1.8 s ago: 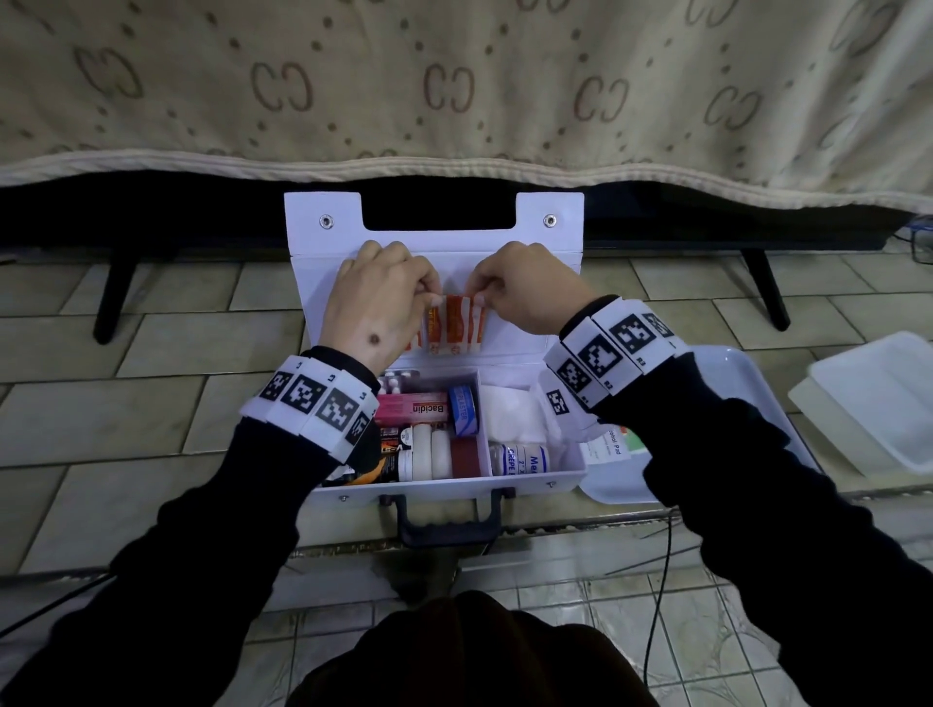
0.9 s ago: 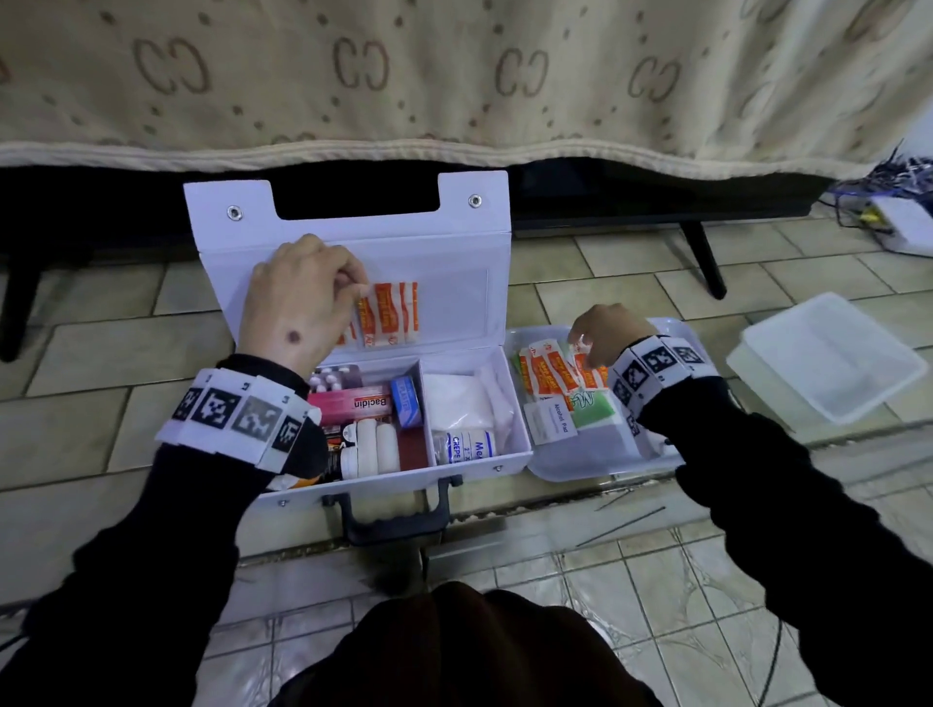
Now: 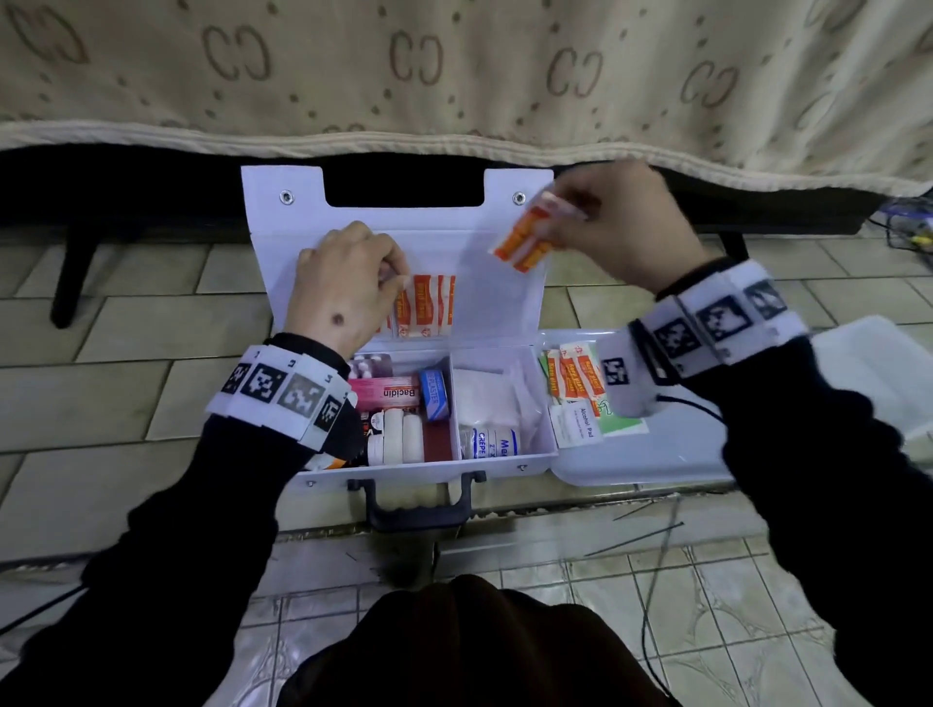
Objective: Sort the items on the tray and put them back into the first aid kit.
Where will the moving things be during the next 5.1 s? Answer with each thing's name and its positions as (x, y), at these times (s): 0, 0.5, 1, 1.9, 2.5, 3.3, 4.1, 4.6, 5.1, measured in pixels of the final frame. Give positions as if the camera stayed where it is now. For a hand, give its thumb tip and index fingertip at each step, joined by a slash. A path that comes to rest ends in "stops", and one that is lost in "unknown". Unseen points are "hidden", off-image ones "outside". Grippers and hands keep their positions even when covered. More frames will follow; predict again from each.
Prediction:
orange adhesive bandage strip: (532, 235) (444, 250) (448, 277) (445, 302) (444, 301) (444, 301) (444, 301) hidden hidden
orange adhesive bandage strip: hidden hidden hidden hidden (585, 370) (607, 378) (451, 252) (442, 297) (418, 301)
left hand: (407, 268)/(403, 274) (404, 270)/(404, 269) (405, 268)/(403, 270) (406, 266)/(403, 267) (404, 268)/(401, 271) (404, 270)/(402, 277) (400, 270)/(403, 276) (360, 215)/(358, 171) (366, 239)/(365, 211)
right hand: (536, 223)/(526, 210) (449, 224)/(440, 222) (445, 260)/(438, 252) (445, 254)/(434, 257) (581, 250)/(560, 243) (599, 366)/(598, 354) (462, 236)/(460, 234) (431, 262)/(436, 262) (434, 259)/(419, 262)

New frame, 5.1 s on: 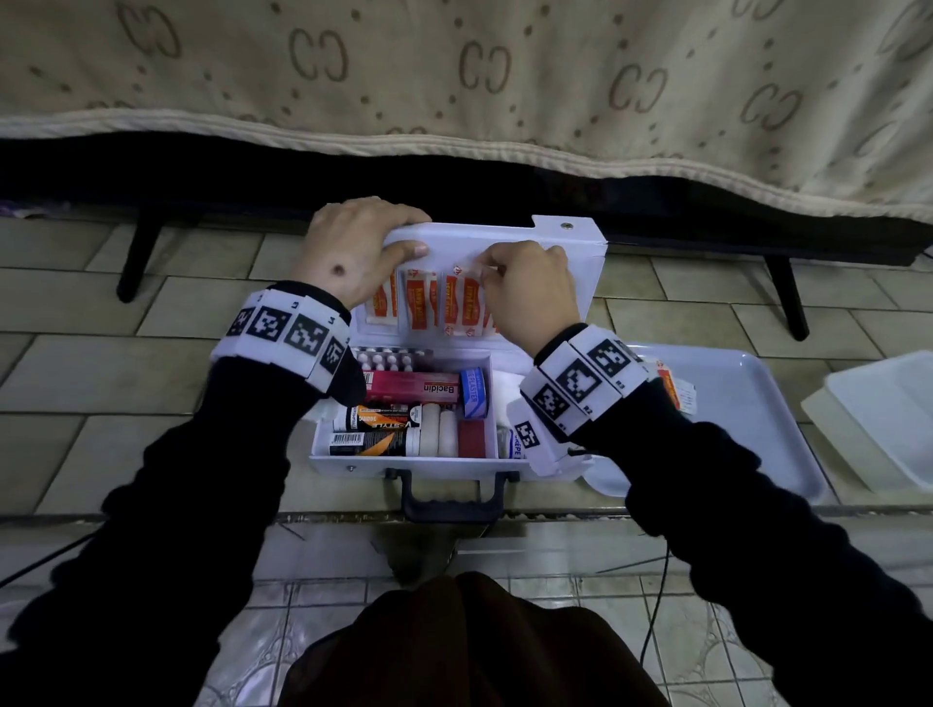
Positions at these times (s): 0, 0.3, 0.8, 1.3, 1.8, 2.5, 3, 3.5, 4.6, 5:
orange adhesive bandage strip: (469, 300) (467, 298) (469, 300) (488, 302) (488, 302) (488, 302) (488, 302) hidden hidden hidden
orange adhesive bandage strip: hidden hidden hidden hidden (610, 384) (541, 233) (504, 258) (504, 286) (499, 305) (505, 302)
left hand: (424, 237)/(424, 210) (424, 237)/(424, 214) (427, 238)/(426, 216) (428, 236)/(419, 217) (429, 238)/(418, 220) (431, 236)/(420, 220) (430, 232)/(423, 215) (430, 232)/(423, 215) (430, 233)/(423, 219) (444, 247)/(419, 227)
right hand: (488, 260)/(472, 262) (472, 249)/(468, 249) (496, 264)/(476, 246) (578, 242)/(575, 223) (610, 384)/(629, 377) (540, 232)/(544, 214) (506, 241)/(513, 266) (507, 256)/(503, 259) (502, 269)/(494, 256) (651, 336)/(647, 327)

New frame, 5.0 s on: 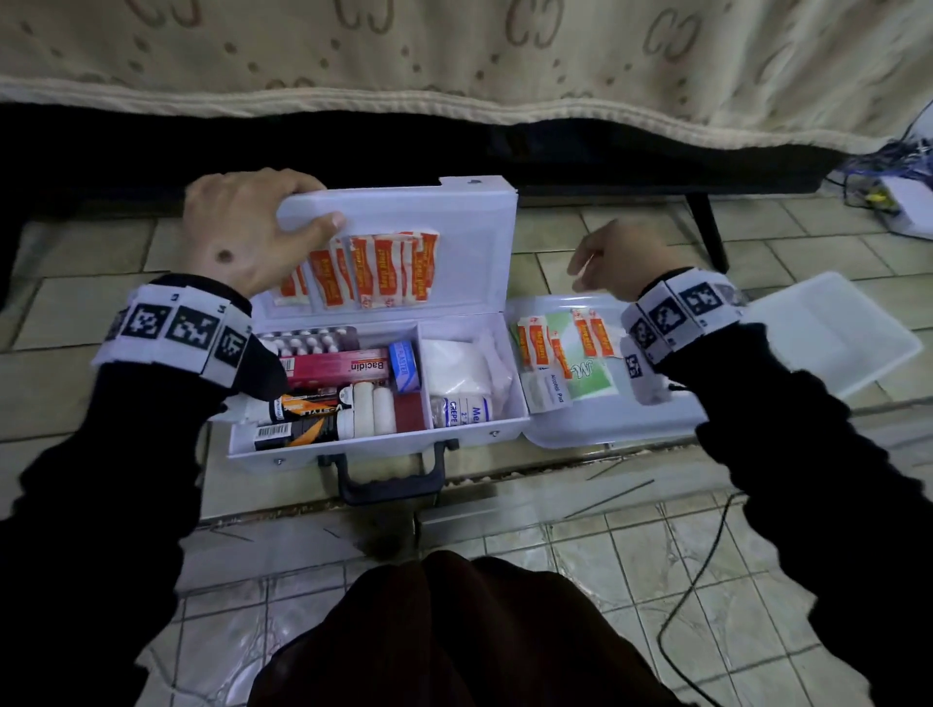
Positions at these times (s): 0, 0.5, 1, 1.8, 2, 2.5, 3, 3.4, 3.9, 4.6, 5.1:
orange adhesive bandage strip: (532, 344) (535, 335) (484, 170) (423, 212) (415, 226) (421, 258) (423, 266) stops
right hand: (575, 286)/(572, 278) (525, 343)/(537, 303) (483, 180)/(482, 161) (433, 205)/(428, 206) (417, 218)/(422, 219) (429, 215)/(414, 213) (422, 220)/(409, 226) (421, 213)/(405, 221) (547, 250)/(532, 246) (562, 366)/(554, 337) (568, 340)/(564, 340)

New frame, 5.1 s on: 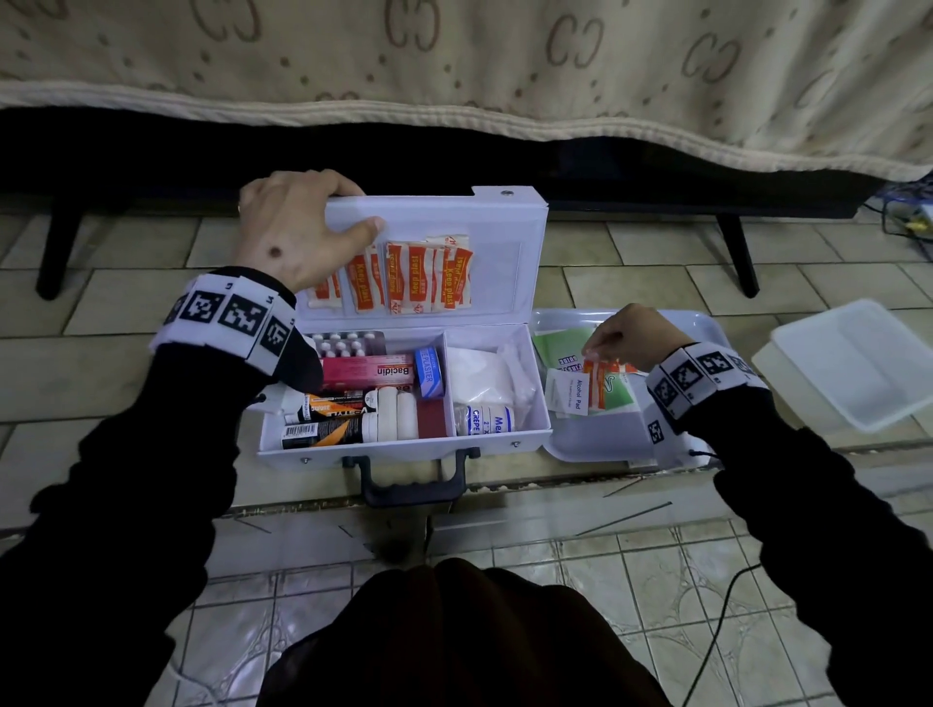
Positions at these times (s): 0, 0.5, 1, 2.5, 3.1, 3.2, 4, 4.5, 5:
orange adhesive bandage strip: (596, 379) (524, 189) (420, 235) (402, 264) (409, 273) (409, 273) (409, 273) hidden hidden
orange adhesive bandage strip: (613, 348) (613, 348) (613, 348) (613, 348) (613, 348) (613, 348) (632, 321) (486, 214) (448, 248)
left hand: (380, 212)/(355, 193) (383, 221)/(354, 192) (387, 225)/(353, 192) (367, 219)/(356, 186) (395, 204)/(367, 193) (400, 204)/(367, 192) (411, 197)/(407, 180) (403, 240)/(421, 242) (415, 250)/(420, 238)
right hand: (591, 355)/(587, 354) (559, 168)/(546, 157) (436, 211)/(422, 208) (439, 253)/(398, 237) (580, 238)/(554, 232) (618, 260)/(598, 257) (635, 307)/(637, 301) (503, 201)/(496, 192) (445, 235)/(445, 230)

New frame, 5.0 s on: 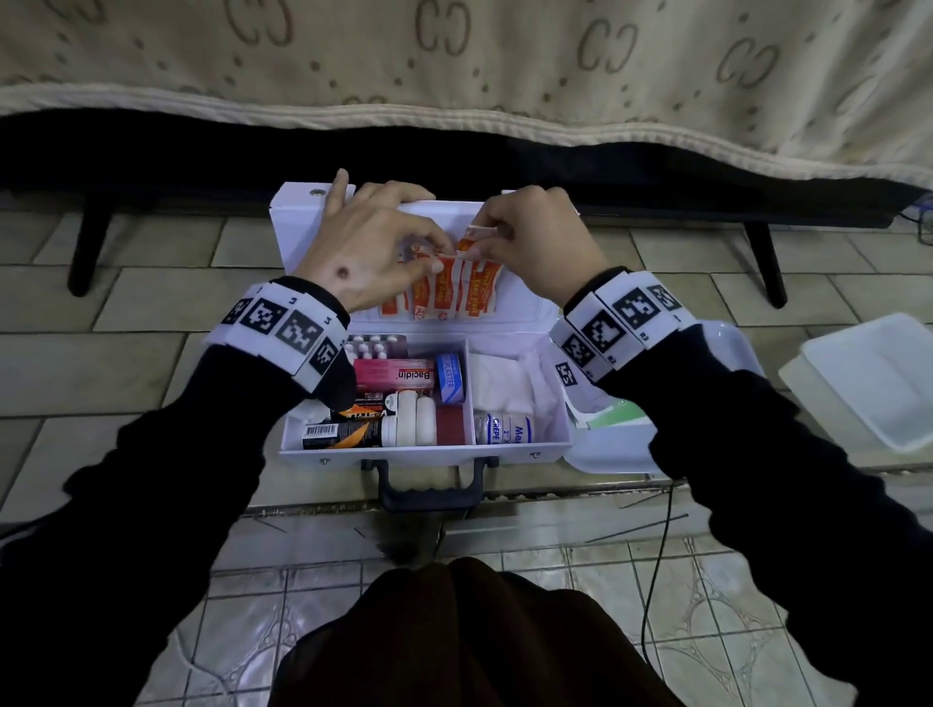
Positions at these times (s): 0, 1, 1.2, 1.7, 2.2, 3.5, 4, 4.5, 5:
orange adhesive bandage strip: (474, 255) (472, 283) stops
white alcohol pad packet: (588, 408) (588, 408) (588, 408) (588, 408) (587, 397) (523, 257) (521, 273) (520, 275) (522, 267)
left hand: (440, 256)/(445, 244) (440, 251)/(445, 227) (441, 266)/(443, 239) (455, 246)/(437, 242) (481, 252)/(451, 235) (479, 242)/(454, 238) (484, 241)/(468, 235) (477, 239)/(464, 234) (477, 237)/(463, 234)
right hand: (471, 241)/(470, 236) (477, 241)/(467, 243) (521, 231)/(496, 217) (624, 327)/(614, 317) (588, 405)/(597, 372) (526, 217)/(507, 217) (530, 238)/(507, 238) (540, 248)/(513, 246) (548, 244)/(507, 234)

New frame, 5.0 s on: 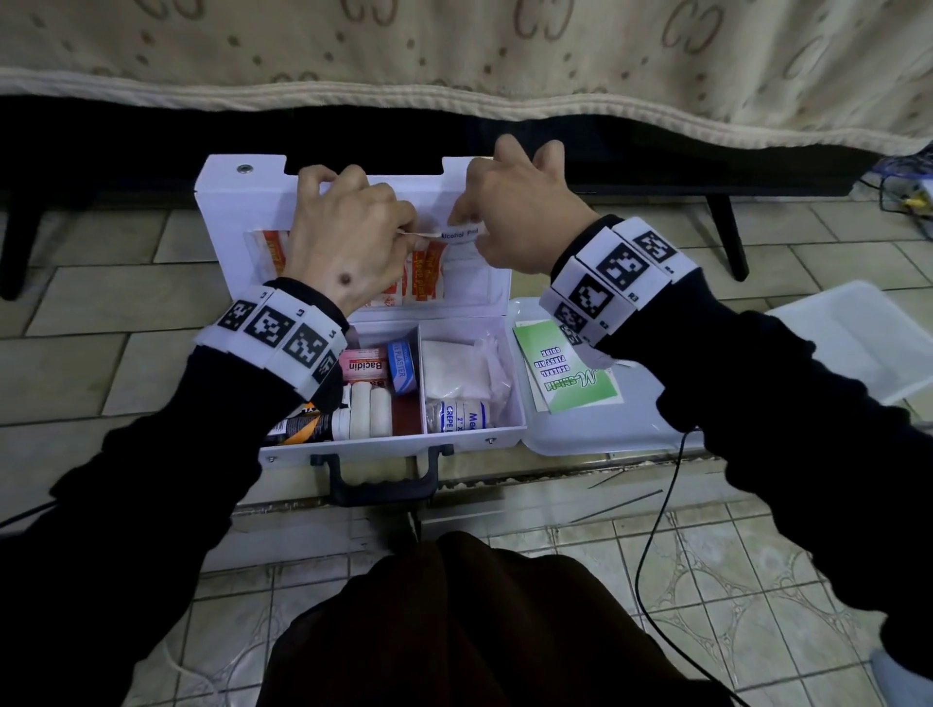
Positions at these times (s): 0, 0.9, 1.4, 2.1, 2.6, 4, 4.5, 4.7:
white alcohol pad packet: (464, 248) (464, 259) (465, 267) stops
white alcohol pad packet: (621, 346) (621, 346) (621, 346) (633, 330) (525, 207) (465, 240) (465, 245) (465, 248)
right hand: (490, 223)/(449, 214) (502, 229)/(451, 232) (592, 272)/(600, 258) (624, 333)/(628, 328) (545, 214)/(540, 207) (483, 207)/(480, 208) (473, 254)/(477, 216) (474, 252)/(475, 215)

